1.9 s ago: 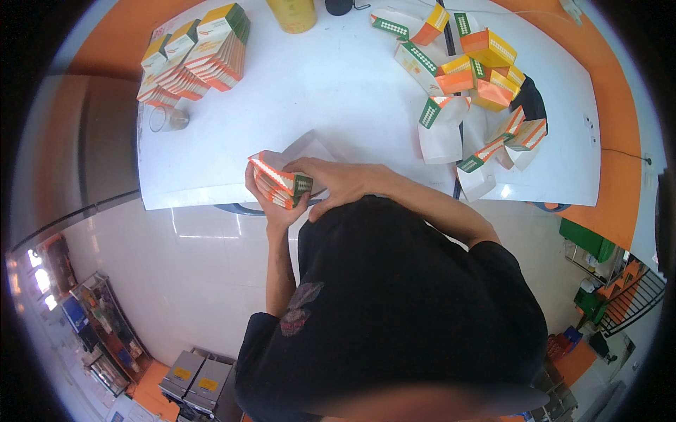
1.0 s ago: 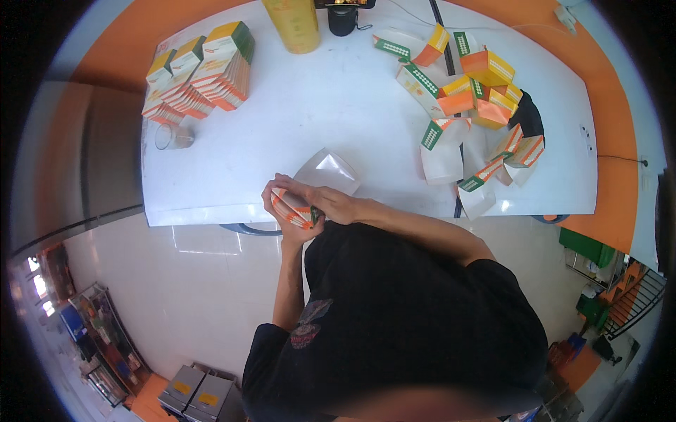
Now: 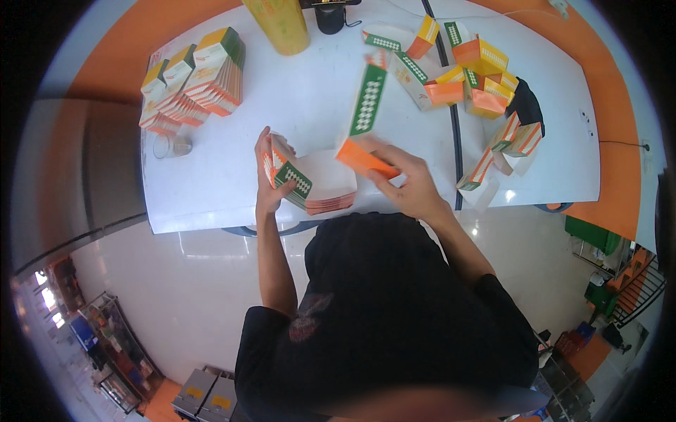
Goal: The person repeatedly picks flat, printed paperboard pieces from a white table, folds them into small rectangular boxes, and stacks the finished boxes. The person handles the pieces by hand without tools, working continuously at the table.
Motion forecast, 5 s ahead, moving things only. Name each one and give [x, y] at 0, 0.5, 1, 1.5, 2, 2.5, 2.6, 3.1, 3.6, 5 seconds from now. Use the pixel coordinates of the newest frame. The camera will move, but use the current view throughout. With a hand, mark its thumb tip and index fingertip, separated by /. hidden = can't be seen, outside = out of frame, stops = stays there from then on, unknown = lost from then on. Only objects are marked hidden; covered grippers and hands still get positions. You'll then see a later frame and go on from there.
stack of nested paperboard boxes: [309, 181] [303, 193] [316, 190] [321, 188] [323, 180] [320, 179] [322, 181] [326, 187] [339, 185] [330, 177]
orange and green paperboard box: [368, 121] [325, 186] [326, 185] hidden hidden hidden hidden hidden hidden hidden
orange and green paperboard box: [478, 179] [478, 179] [478, 179] [478, 179] [469, 161] [345, 172] [347, 176] [348, 183] hidden hidden
orange and green paperboard box: [423, 84] [423, 84] [423, 84] [423, 84] [423, 84] [423, 84] [423, 84] [423, 84] [423, 84] [353, 167]
left hand: [297, 182]/[268, 130] [306, 196]/[286, 146] [313, 193]/[288, 139] [315, 191]/[285, 141] [314, 185]/[281, 133] [341, 198]/[308, 136] [342, 203]/[309, 140] [345, 209]/[309, 147] [347, 205]/[310, 143] [347, 217]/[307, 135]
right hand: [376, 176]/[370, 152] [338, 227]/[331, 213] [310, 149]/[308, 125] [356, 147]/[354, 134] [451, 191]/[455, 181] [352, 213]/[346, 202] [350, 223]/[344, 204] [369, 155]/[349, 130] [348, 136]/[342, 114] [346, 234]/[343, 214]

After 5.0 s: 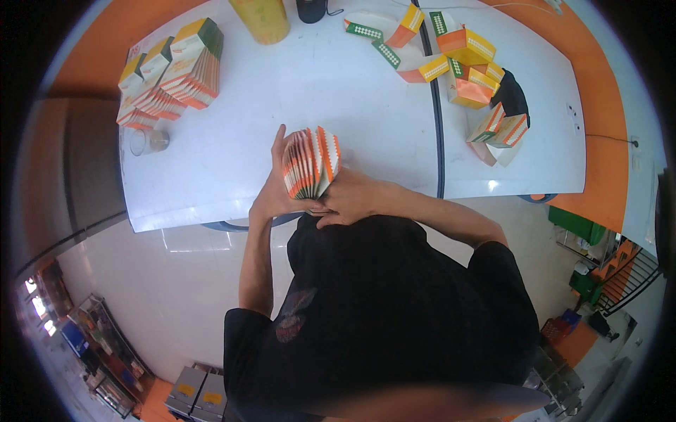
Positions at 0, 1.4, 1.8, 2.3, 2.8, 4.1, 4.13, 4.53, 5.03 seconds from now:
stack of nested paperboard boxes: [307, 169] [318, 162] [306, 161] [266, 166] [264, 161] [310, 147] [310, 146] [291, 156] [293, 147]
orange, yellow and green paperboard box: [384, 25] [384, 25] [382, 25] [282, 139] [286, 155] hidden hidden hidden hidden
orange, yellow and green paperboard box: [410, 62] [410, 62] [410, 62] [410, 62] [410, 62] [411, 57] [409, 55] [305, 122] [327, 140]
left hand: [325, 210]/[283, 126] [331, 187]/[302, 129] [288, 179]/[268, 122] [271, 173]/[248, 119] [279, 175]/[260, 123] [303, 170]/[279, 119] [303, 169]/[279, 118] [298, 160]/[280, 116] [317, 180]/[288, 111]
right hand: [324, 227]/[322, 206] [302, 134]/[301, 118] [403, 30]/[398, 23] [326, 159]/[321, 147] [321, 182]/[304, 169] [413, 81]/[416, 69] [412, 82]/[415, 70] [348, 157]/[330, 146] [331, 186]/[323, 171]

